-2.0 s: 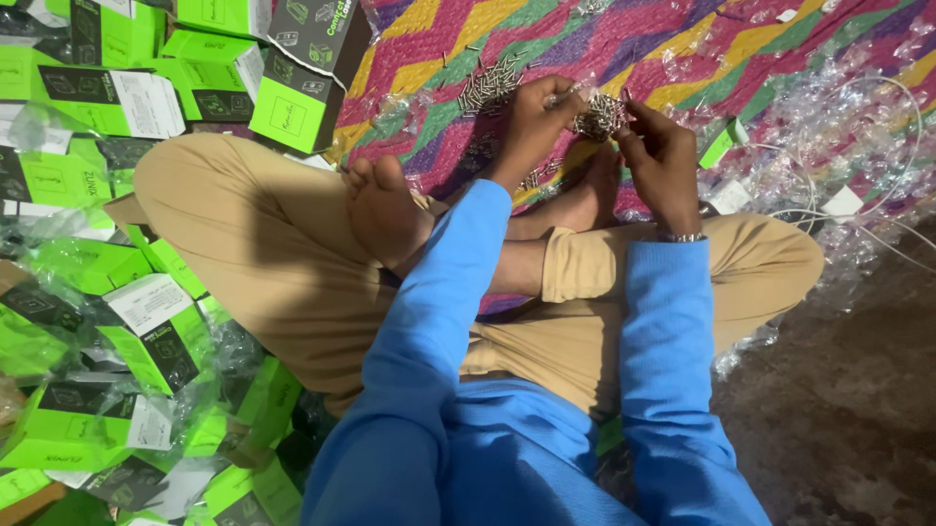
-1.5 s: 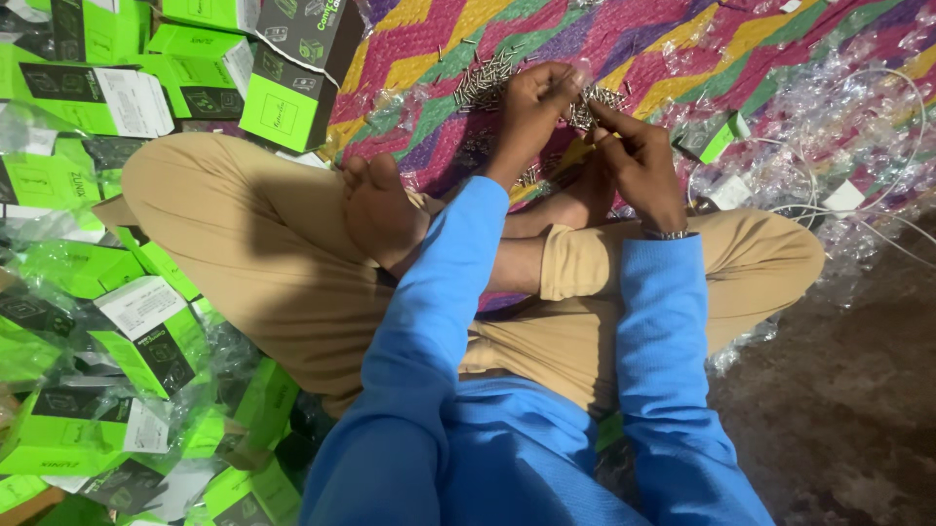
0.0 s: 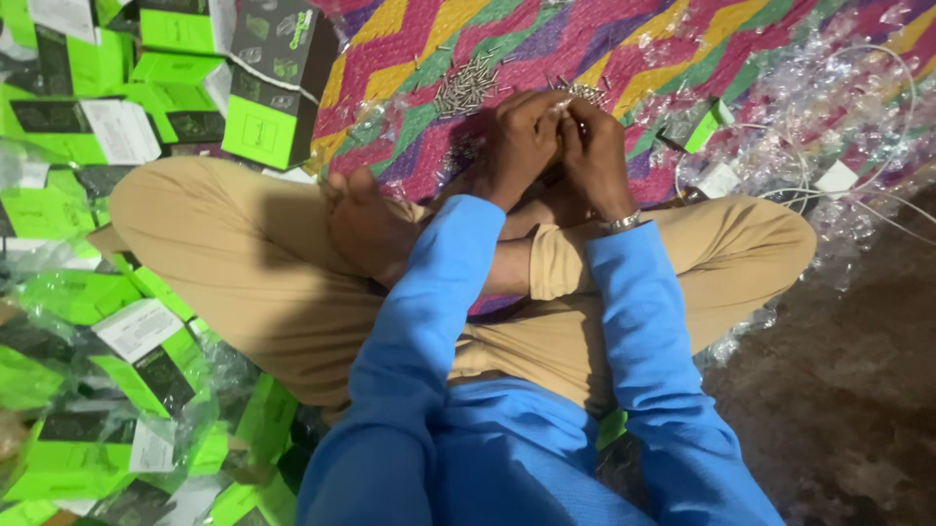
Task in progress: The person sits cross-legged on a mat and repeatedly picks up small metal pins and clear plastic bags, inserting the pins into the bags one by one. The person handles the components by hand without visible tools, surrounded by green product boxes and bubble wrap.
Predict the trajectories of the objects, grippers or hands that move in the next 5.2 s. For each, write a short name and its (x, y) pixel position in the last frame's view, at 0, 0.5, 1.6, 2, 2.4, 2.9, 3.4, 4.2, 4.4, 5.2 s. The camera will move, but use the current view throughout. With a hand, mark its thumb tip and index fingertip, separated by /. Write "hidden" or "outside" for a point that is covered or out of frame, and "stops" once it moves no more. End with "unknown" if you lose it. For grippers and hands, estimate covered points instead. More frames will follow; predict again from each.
thin metal blade tool: (574, 89) (583, 69) (605, 72) (598, 81) hidden hidden hidden hidden hidden (573, 116)
small clear bag of pins: (562, 107) (578, 110) (563, 128) (563, 116) hidden hidden hidden hidden hidden hidden
small clear bag of pins: hidden hidden hidden hidden hidden hidden hidden (509, 53) (536, 4) (530, 116)
left hand: (553, 106)/(563, 95) (569, 114)/(578, 100) (558, 136)/(567, 128) (561, 118)/(565, 128) (570, 170)/(566, 176) (557, 115)/(560, 84) (570, 110)/(569, 101) (536, 43)/(528, 37) (537, 16)/outside (549, 117)/(549, 103)
right hand: (567, 119)/(563, 107) (583, 112)/(588, 70) (599, 103)/(584, 97) (574, 109)/(578, 119) (754, 48)/(729, 66) (705, 51)/(689, 73) (657, 56)/(651, 68) (920, 225)/(872, 223) (869, 144)/(786, 110) (553, 132)/(565, 133)

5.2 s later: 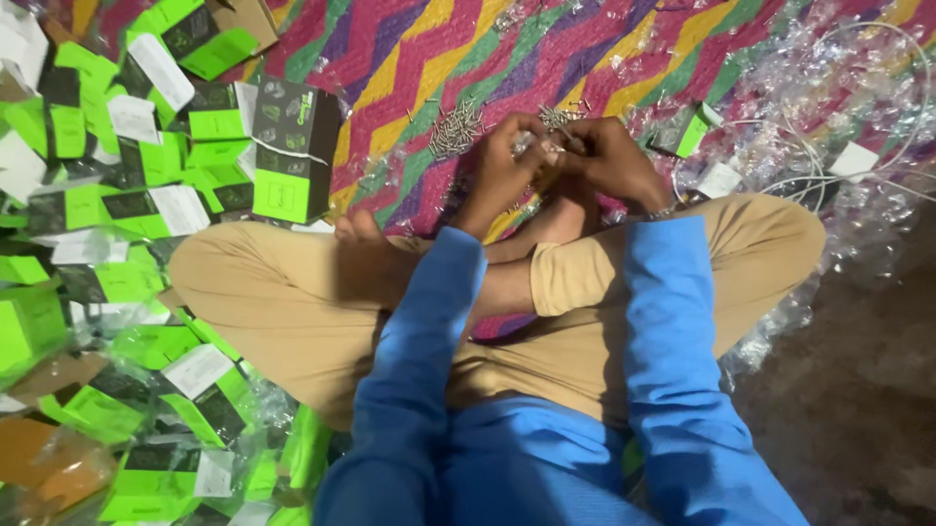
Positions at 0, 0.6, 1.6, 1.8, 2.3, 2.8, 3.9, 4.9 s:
thin metal blade tool: (567, 137) (591, 112) (555, 146) (570, 129) (616, 76) (582, 99) hidden (576, 130)
small clear bag of pins: (526, 143) (549, 131) (547, 140) (556, 137) (554, 136) (551, 134) hidden (550, 122)
left hand: (544, 142)/(542, 129) (553, 126)/(557, 131) (545, 132)/(546, 131) (552, 139)/(556, 136) (609, 198)/(611, 180) (548, 142)/(549, 132) (542, 132)/(547, 137) (546, 126)/(544, 94)
right hand: (550, 155)/(563, 154) (575, 129)/(573, 125) (561, 156)/(559, 150) (560, 146)/(561, 150) (616, 95)/(598, 95) (562, 125)/(558, 131) (677, 77)/(664, 96) (561, 142)/(564, 138)

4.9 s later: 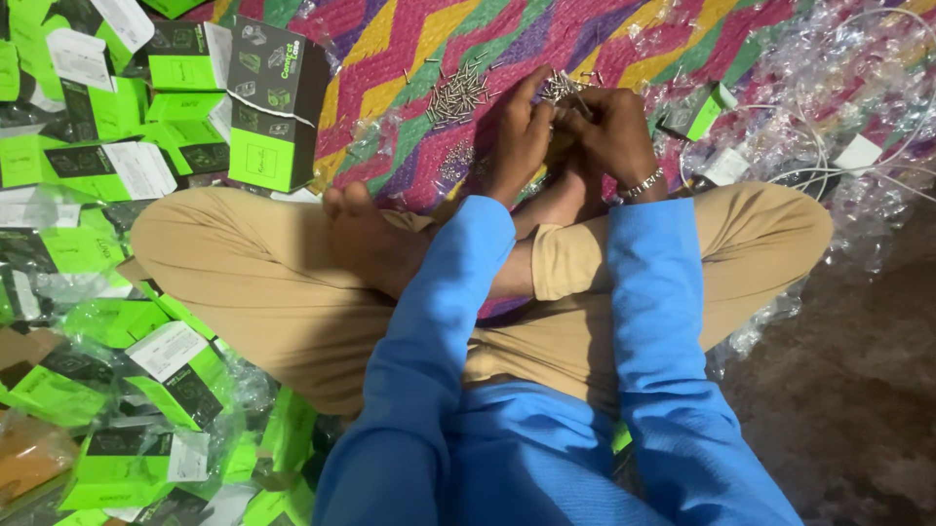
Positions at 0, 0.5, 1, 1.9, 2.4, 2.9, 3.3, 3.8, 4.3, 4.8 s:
thin metal blade tool: (579, 104) hidden hidden (595, 99) (571, 111) (567, 125) (580, 118) (598, 110) (615, 102) (720, 89)
small clear bag of pins: (553, 94) (594, 95) hidden hidden hidden hidden hidden hidden hidden hidden
small clear bag of pins: hidden hidden hidden (559, 122) (548, 103) (551, 104) (566, 130) (568, 134) (578, 133) (570, 116)
left hand: (548, 97)/(548, 62) (528, 69)/(521, 50) outside (564, 126)/(565, 116) (547, 108)/(551, 106) (552, 105)/(557, 107) (548, 130)/(563, 116) (568, 153)/(564, 137) (579, 151)/(583, 152) (571, 120)/(575, 121)
right hand: (563, 115)/(566, 111) (621, 81)/(615, 95) (665, 93)/(647, 94) (568, 122)/(573, 125) (578, 124)/(574, 112) (572, 135)/(569, 129) (570, 137)/(571, 136) (595, 119)/(582, 117) (592, 122)/(587, 134) (701, 80)/(686, 103)

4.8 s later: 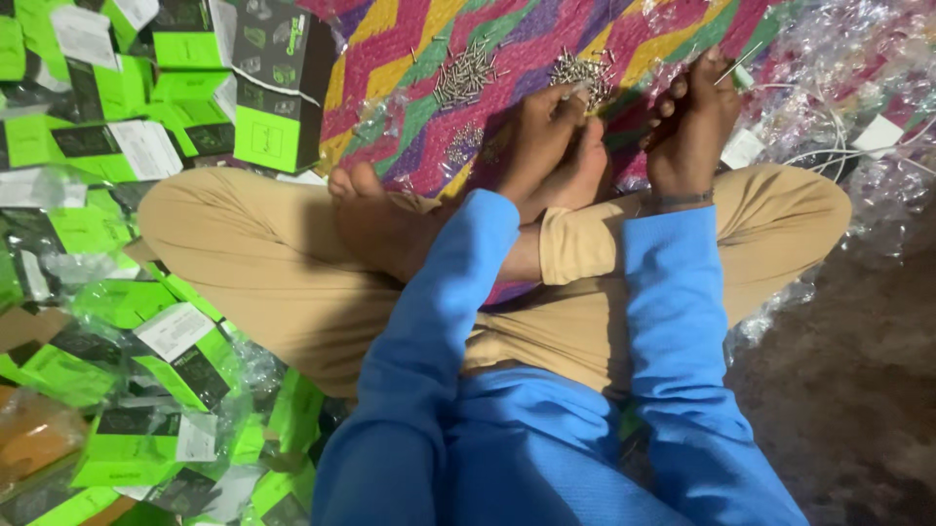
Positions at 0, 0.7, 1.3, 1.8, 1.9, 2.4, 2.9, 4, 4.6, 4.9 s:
thin metal blade tool: (736, 66) (722, 53) hidden hidden hidden hidden (592, 106) hidden (635, 73) (681, 63)
left hand: (580, 101)/(584, 102) (561, 85)/(560, 93) (576, 86)/(583, 85) (579, 85)/(589, 51) (581, 91)/(586, 52) (597, 96)/(606, 83) (579, 76)/(585, 65) (613, 128)/(626, 123) (602, 112)/(602, 93) (618, 141)/(617, 149)
right hand: (716, 56)/(699, 81) (697, 48)/(685, 71) (601, 91)/(600, 75) (888, 122)/(850, 91) (721, 88)/(709, 66) (603, 100)/(604, 106) (607, 114)/(603, 101) (638, 93)/(637, 72) (603, 87)/(597, 94) (651, 61)/(640, 80)

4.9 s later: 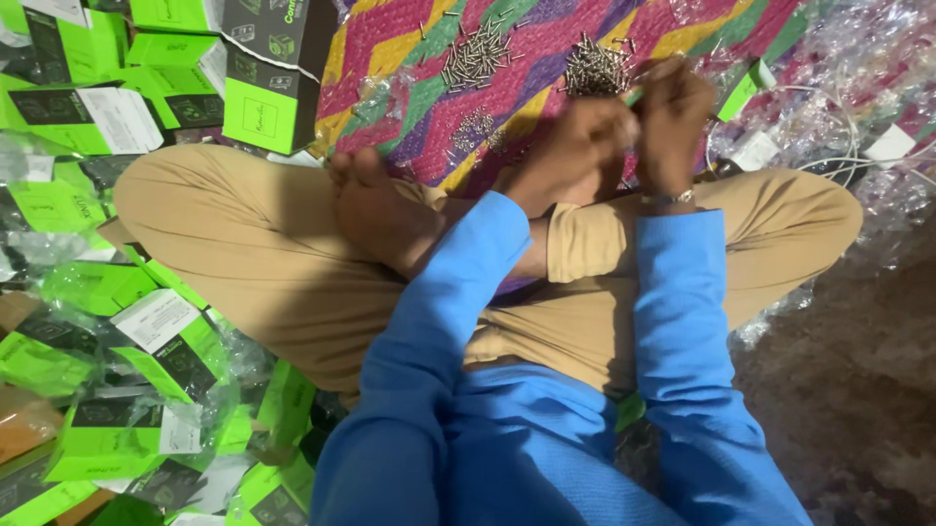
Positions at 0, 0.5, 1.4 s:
thin metal blade tool: (703, 57) (784, 45) (743, 32)
small clear bag of pins: (600, 83) (590, 78) (569, 89)
left hand: (629, 134)/(626, 143) (601, 72)/(585, 37) (562, 107)/(572, 67)
right hand: (670, 51)/(656, 71) (747, 33)/(722, 63) (697, 31)/(683, 51)

